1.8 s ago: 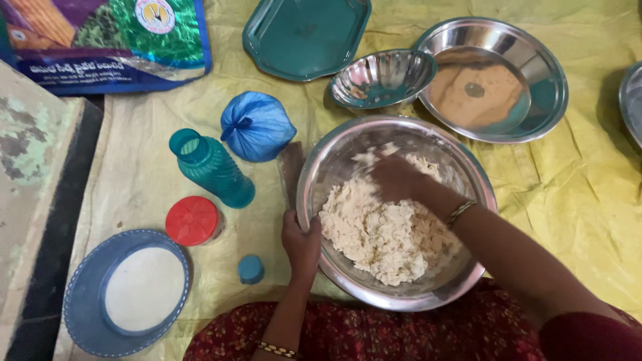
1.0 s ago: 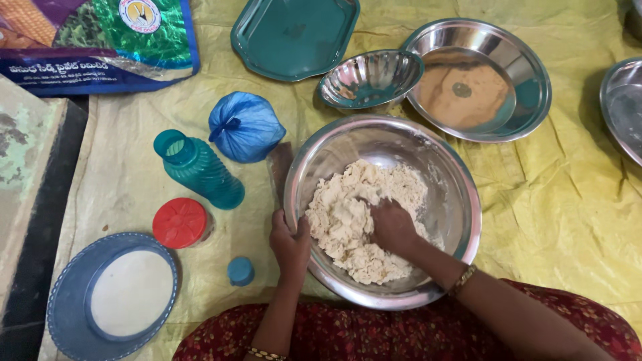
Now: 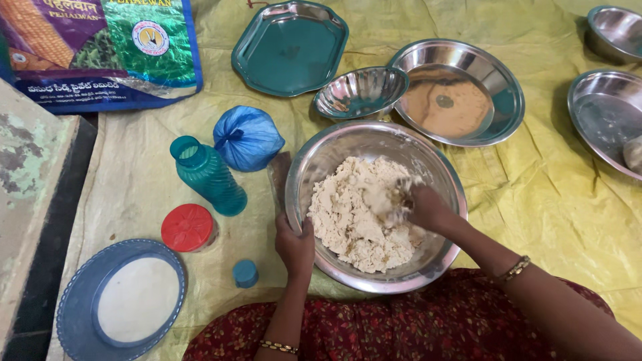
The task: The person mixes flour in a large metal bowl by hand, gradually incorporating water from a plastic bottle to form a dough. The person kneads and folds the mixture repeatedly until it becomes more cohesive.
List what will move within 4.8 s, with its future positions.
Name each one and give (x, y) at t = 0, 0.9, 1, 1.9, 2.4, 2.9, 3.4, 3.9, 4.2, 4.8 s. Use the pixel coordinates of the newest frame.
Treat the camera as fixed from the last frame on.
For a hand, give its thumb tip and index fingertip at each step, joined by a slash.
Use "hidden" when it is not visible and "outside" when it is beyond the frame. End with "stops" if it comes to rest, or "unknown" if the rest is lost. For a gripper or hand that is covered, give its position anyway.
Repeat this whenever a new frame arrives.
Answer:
crumbly flour dough: (363, 214) (359, 211) (360, 211) (366, 202) (371, 215) (370, 224) (373, 222) (378, 219) (377, 212) (376, 213)
large steel mixing bowl: (376, 207) (374, 208) (374, 209) (376, 210) (381, 211) (381, 209) (382, 212) (392, 201) stops
left hand: (309, 219)/(288, 212) (307, 223)/(282, 210) (307, 223)/(282, 210) (297, 219)/(285, 208) (306, 219)/(290, 206) (303, 217)/(288, 205) (301, 217)/(288, 206) (298, 238)/(297, 233) (337, 317)/(339, 316) (323, 289)/(321, 288)
right hand: (407, 214)/(408, 200) (394, 200)/(396, 170) (394, 190)/(395, 161) (338, 259)/(337, 252) (411, 200)/(409, 186) (323, 200)/(326, 191) (406, 247)/(379, 233) (385, 242)/(391, 229) (388, 237)/(399, 228) (392, 241)/(394, 225)

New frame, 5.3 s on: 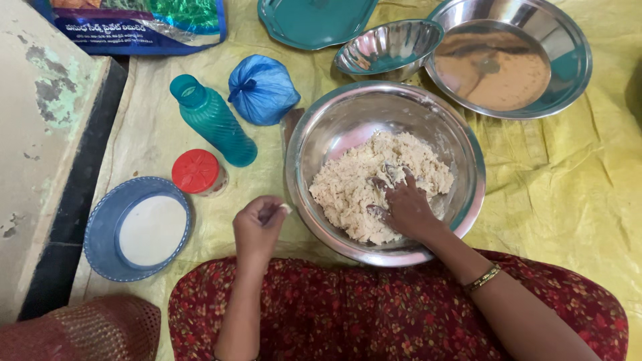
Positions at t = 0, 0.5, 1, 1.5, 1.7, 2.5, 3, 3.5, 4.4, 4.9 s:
crumbly flour dough: (376, 186) (380, 182) (375, 182) (375, 181) (376, 183) (379, 186) (390, 188) (380, 191) (383, 195) (381, 185)
large steel mixing bowl: (385, 173) (386, 175) (383, 178) (382, 183) (382, 186) (379, 176) (388, 187) stops
left hand: (288, 214)/(288, 203) (313, 193)/(283, 173) (313, 198)/(283, 177) (309, 199)/(284, 181) (308, 198)/(284, 182) (295, 184)/(285, 172) (324, 189)/(309, 163) (310, 195)/(288, 177) stops
right hand: (383, 216)/(393, 200) (367, 226)/(355, 208) (363, 154)/(361, 138) (365, 195)/(370, 193) (398, 227)/(391, 216) (312, 188)/(335, 180) (360, 219)/(363, 214) (392, 243)/(363, 235) (357, 180)/(341, 159) (377, 191)/(344, 157)

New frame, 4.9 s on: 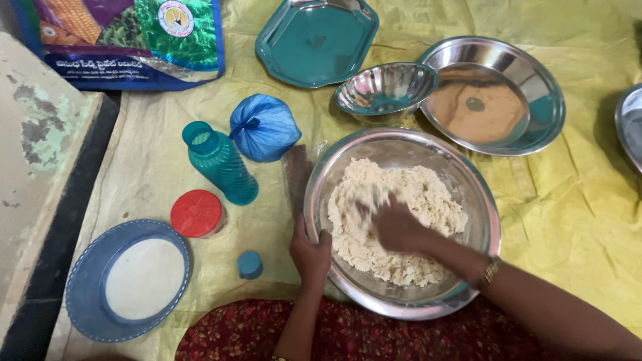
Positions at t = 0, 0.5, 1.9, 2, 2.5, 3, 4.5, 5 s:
right hand: (391, 227)/(357, 194) (411, 199)/(412, 186) (386, 234)/(389, 205) (389, 215)/(394, 195) (387, 227)/(364, 200) (421, 213)/(426, 190) (406, 202)/(419, 204) (426, 200)/(436, 199)

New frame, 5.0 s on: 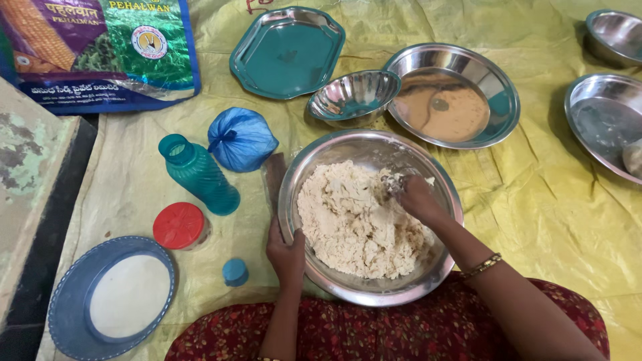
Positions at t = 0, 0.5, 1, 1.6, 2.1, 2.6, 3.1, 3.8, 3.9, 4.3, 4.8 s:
crumbly flour dough: (359, 220) (357, 219) (364, 226) (369, 226) (364, 228) (365, 218) (363, 222) (363, 221) (363, 220) (356, 215) (347, 216)
right hand: (396, 193)/(405, 192) (394, 195)/(396, 187) (318, 189)/(322, 184) (404, 275)/(403, 268) (368, 201)/(374, 201) (334, 246)/(326, 220) (396, 237)/(382, 212) (391, 211)/(394, 202) (402, 227)/(421, 213) (390, 262)/(391, 244) (357, 206)/(377, 190)

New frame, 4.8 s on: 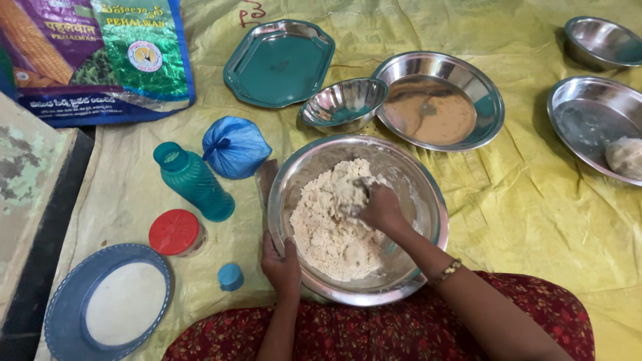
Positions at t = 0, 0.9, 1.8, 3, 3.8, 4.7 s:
right hand: (347, 210)/(366, 194) (377, 273)/(363, 274) (352, 270)/(355, 251) (399, 216)/(407, 216) (357, 234)/(360, 237) (388, 252)/(382, 255)

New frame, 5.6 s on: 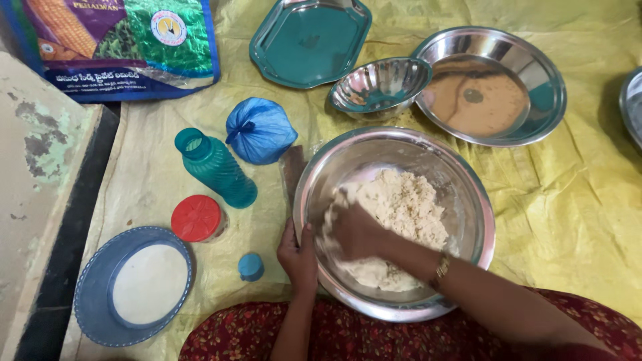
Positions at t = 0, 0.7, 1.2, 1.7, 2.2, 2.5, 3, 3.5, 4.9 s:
left hand: (307, 226)/(298, 214) (310, 228)/(292, 215) (308, 226)/(298, 213) (311, 228)/(295, 216) (312, 228)/(292, 215) (307, 225)/(289, 214) (307, 225)/(296, 212) (307, 224)/(291, 211) (314, 237)/(285, 213)
right hand: (329, 254)/(338, 238) (415, 209)/(408, 199) (335, 236)/(341, 231) (412, 269)/(424, 261) (348, 213)/(347, 187) (373, 183)/(364, 175) (359, 200)/(356, 180) (369, 162)/(371, 165) (372, 179)/(366, 172)

